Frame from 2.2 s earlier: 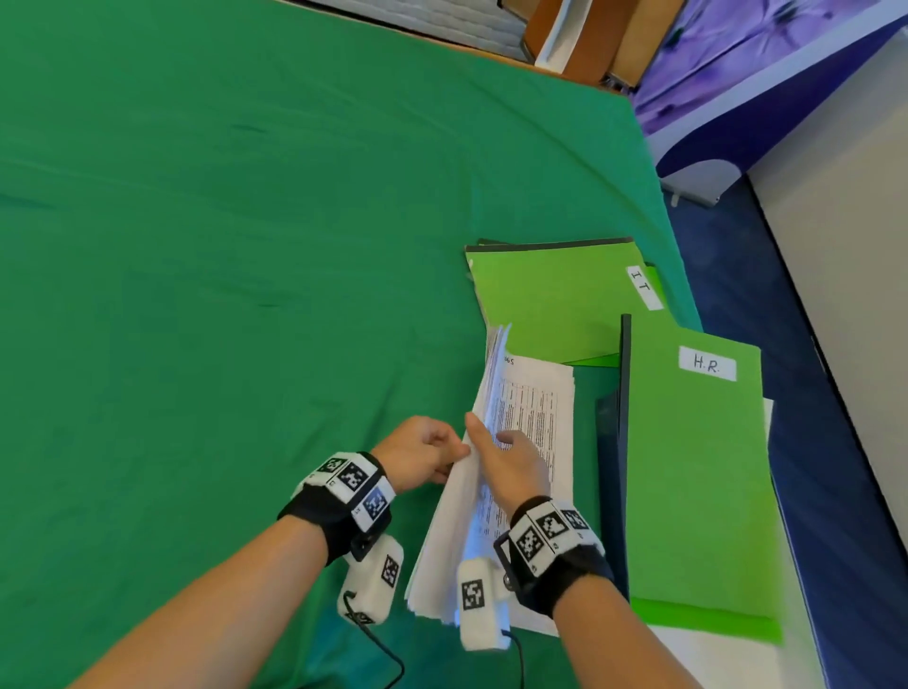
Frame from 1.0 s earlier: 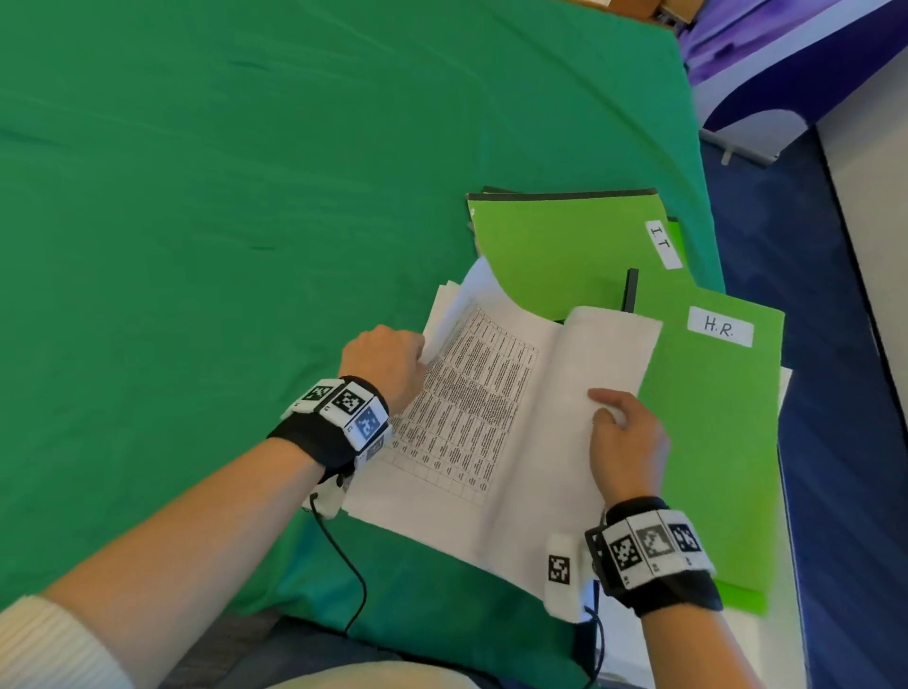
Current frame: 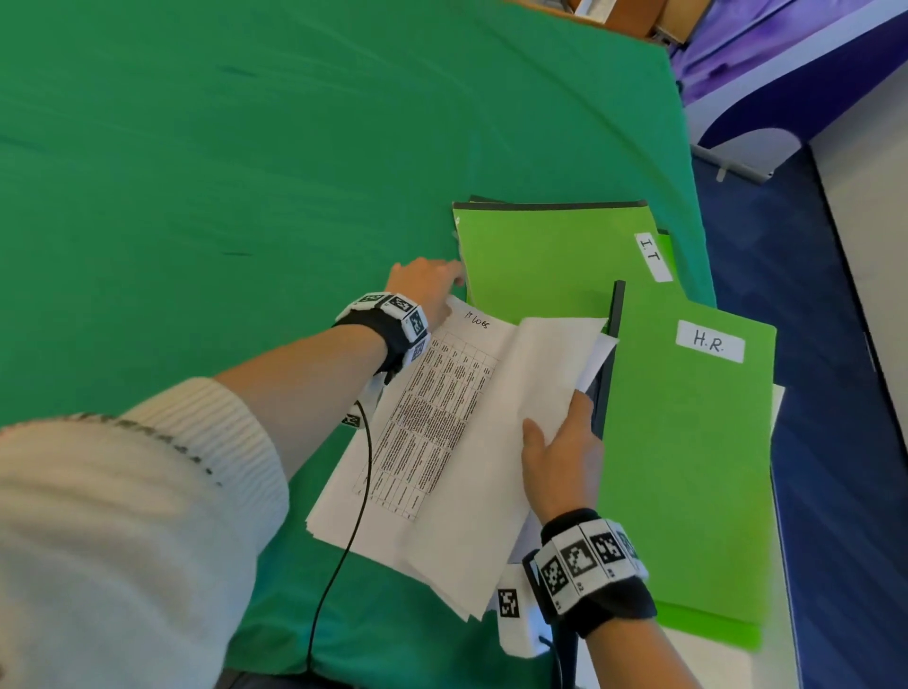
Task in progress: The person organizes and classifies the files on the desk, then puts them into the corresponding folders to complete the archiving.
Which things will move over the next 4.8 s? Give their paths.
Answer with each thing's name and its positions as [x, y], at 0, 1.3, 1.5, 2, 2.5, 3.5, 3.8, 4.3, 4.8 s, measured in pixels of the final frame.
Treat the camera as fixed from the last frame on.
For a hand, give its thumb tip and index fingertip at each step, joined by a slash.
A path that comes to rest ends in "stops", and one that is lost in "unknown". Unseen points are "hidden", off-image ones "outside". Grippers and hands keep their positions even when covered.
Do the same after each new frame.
IT logs paper stack: [468, 448] [481, 450] [472, 454] [476, 451] [486, 463] [475, 461] [482, 470] [477, 452] [491, 473]
left hand: [450, 303]/[456, 284] [452, 366]/[438, 327] [421, 319]/[436, 299] [485, 289]/[463, 297] [509, 407]/[508, 406] [501, 285]/[480, 327] [497, 383]/[500, 396] [448, 318]/[435, 298] [512, 408]/[505, 412]
right hand: [536, 419]/[567, 386] [537, 420]/[532, 442] [543, 428]/[578, 371] [521, 413]/[518, 417] [512, 417]/[514, 421] [541, 433]/[532, 417] [531, 407]/[524, 434] [554, 428]/[557, 388] [533, 405]/[522, 448]

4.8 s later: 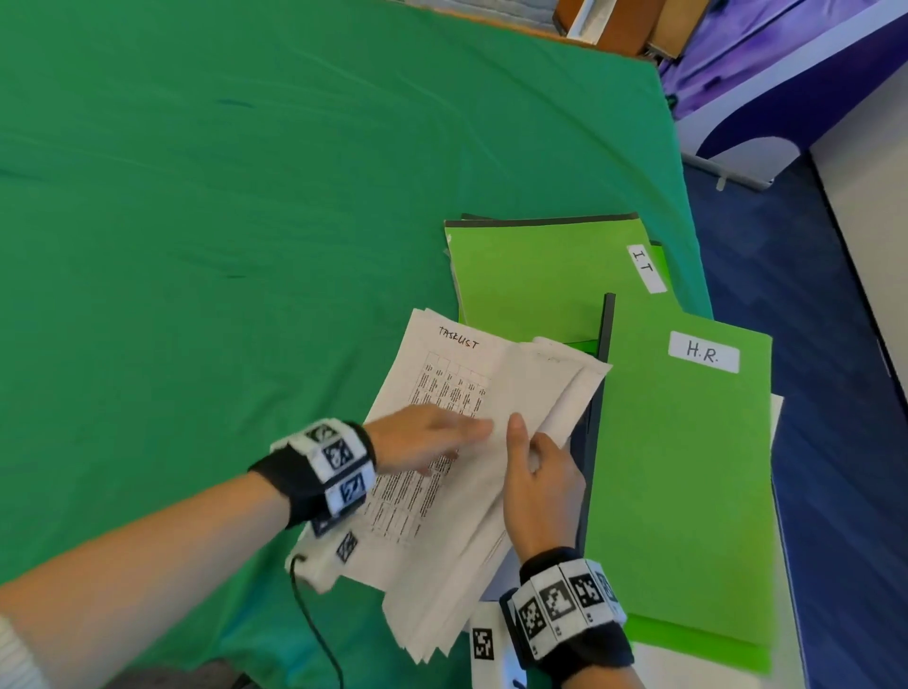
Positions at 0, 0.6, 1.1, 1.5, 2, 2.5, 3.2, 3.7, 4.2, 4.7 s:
IT logs paper stack: [480, 490] [483, 479] [481, 478] [482, 479] [474, 431] [474, 309] [508, 296] [626, 343] [600, 362] [625, 360]
tasklist paper stack: [423, 398] [423, 398] [418, 446] [436, 496] stops
green folder labeled IT: [545, 278] [545, 278] [545, 278] [545, 278] [545, 278] [545, 278] [545, 278] [545, 278] [514, 230] [443, 172]
left hand: [497, 424]/[495, 428] [503, 499]/[477, 400] [404, 405]/[390, 419] [485, 446]/[460, 423] [417, 411]/[424, 391] [395, 317]/[391, 298] [438, 300]/[424, 276] [452, 291]/[434, 293] [490, 295]/[455, 274] [427, 245]/[408, 218]
right hand: [520, 420]/[511, 464] [508, 425]/[529, 472] [520, 432]/[536, 471] [514, 431]/[518, 431] [512, 444]/[571, 419] [521, 363]/[530, 339] [501, 366]/[523, 337] [672, 371]/[678, 371] [640, 383]/[651, 384] [645, 400]/[644, 401]

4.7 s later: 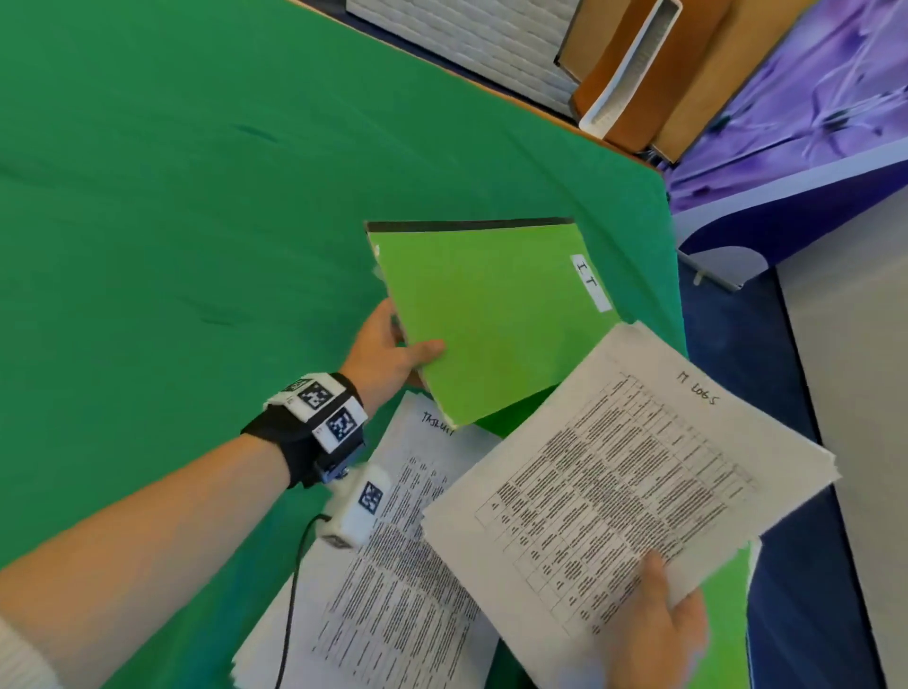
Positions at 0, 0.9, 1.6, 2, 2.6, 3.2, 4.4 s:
IT logs paper stack: [624, 497] [605, 574] [449, 430] [406, 422] [497, 486] hidden hidden
green folder labeled IT: [490, 313] [367, 435] [286, 415] [290, 328] [386, 409] [400, 427] [585, 414]
left hand: [442, 344]/[424, 308] [393, 517]/[363, 437] [325, 310]/[288, 327] [348, 325]/[330, 349] [345, 462]/[306, 402] [346, 440]/[315, 385] [436, 451]/[433, 410]
right hand: [643, 550]/[639, 546] [658, 645]/[645, 634] [510, 482]/[520, 472] [469, 446]/[485, 444] [504, 452]/[477, 472] [441, 478]/[489, 486] [620, 549]/[644, 528]

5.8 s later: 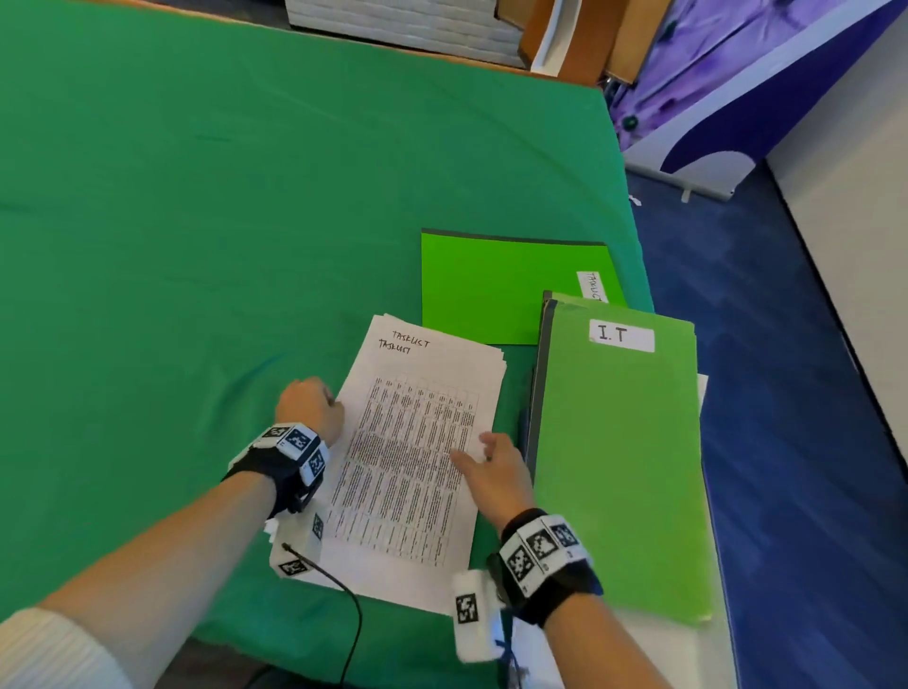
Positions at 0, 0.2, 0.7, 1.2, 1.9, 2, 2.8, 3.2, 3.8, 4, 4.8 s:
tasklist paper stack: [404, 462] [406, 463] [397, 462] [422, 287] [410, 313] [453, 335] [562, 398] [561, 397] [583, 355] [603, 305] [503, 322]
bright green folder labeled Tasklist: [504, 287] [504, 287] [504, 287] [504, 287] [504, 287] [504, 287] [504, 267] [478, 218] [379, 243] [365, 272] [300, 311]
left hand: [335, 404]/[329, 406] [337, 404]/[337, 407] [363, 408]/[366, 394] [309, 273]/[321, 259] [329, 270]/[345, 286] [361, 279]/[353, 318] [452, 328]/[459, 294] [434, 284]/[424, 296] [397, 315]/[335, 302] [392, 316]/[341, 328] [272, 270]/[306, 249]
right hand: [451, 449]/[476, 434] [450, 447]/[494, 446] [426, 440]/[457, 455] [431, 306]/[432, 324] [439, 351]/[435, 374] [488, 363]/[482, 379] [593, 412]/[586, 431] [591, 415]/[585, 440] [610, 382]/[609, 395] [640, 338]/[639, 354] [549, 329]/[558, 336]

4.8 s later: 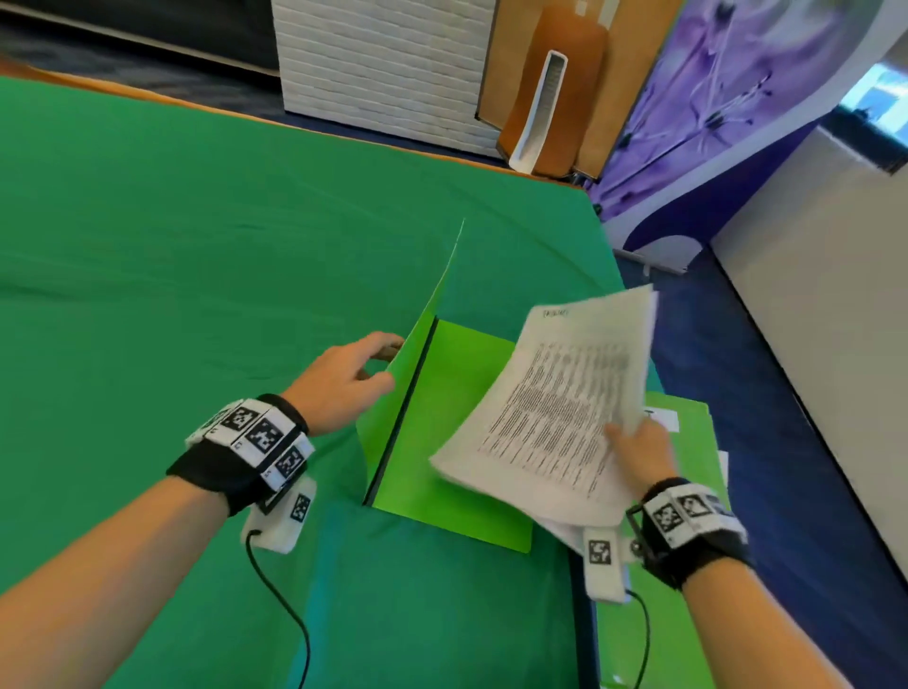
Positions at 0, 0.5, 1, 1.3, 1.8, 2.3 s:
tasklist paper stack: [560, 412] [468, 417] hidden hidden hidden hidden
bright green folder labeled Tasklist: [440, 426] [420, 378] [471, 428] [465, 429] [537, 404] [692, 523]
left hand: [390, 380]/[407, 356] [414, 392]/[439, 350] [392, 467]/[370, 448] [393, 475]/[364, 443] [449, 380]/[432, 408] [619, 500]/[594, 506]
right hand: [612, 422]/[615, 426] [506, 421]/[517, 429] [545, 420]/[546, 454] [518, 452]/[522, 460] [621, 437]/[620, 416] [788, 571]/[792, 560]

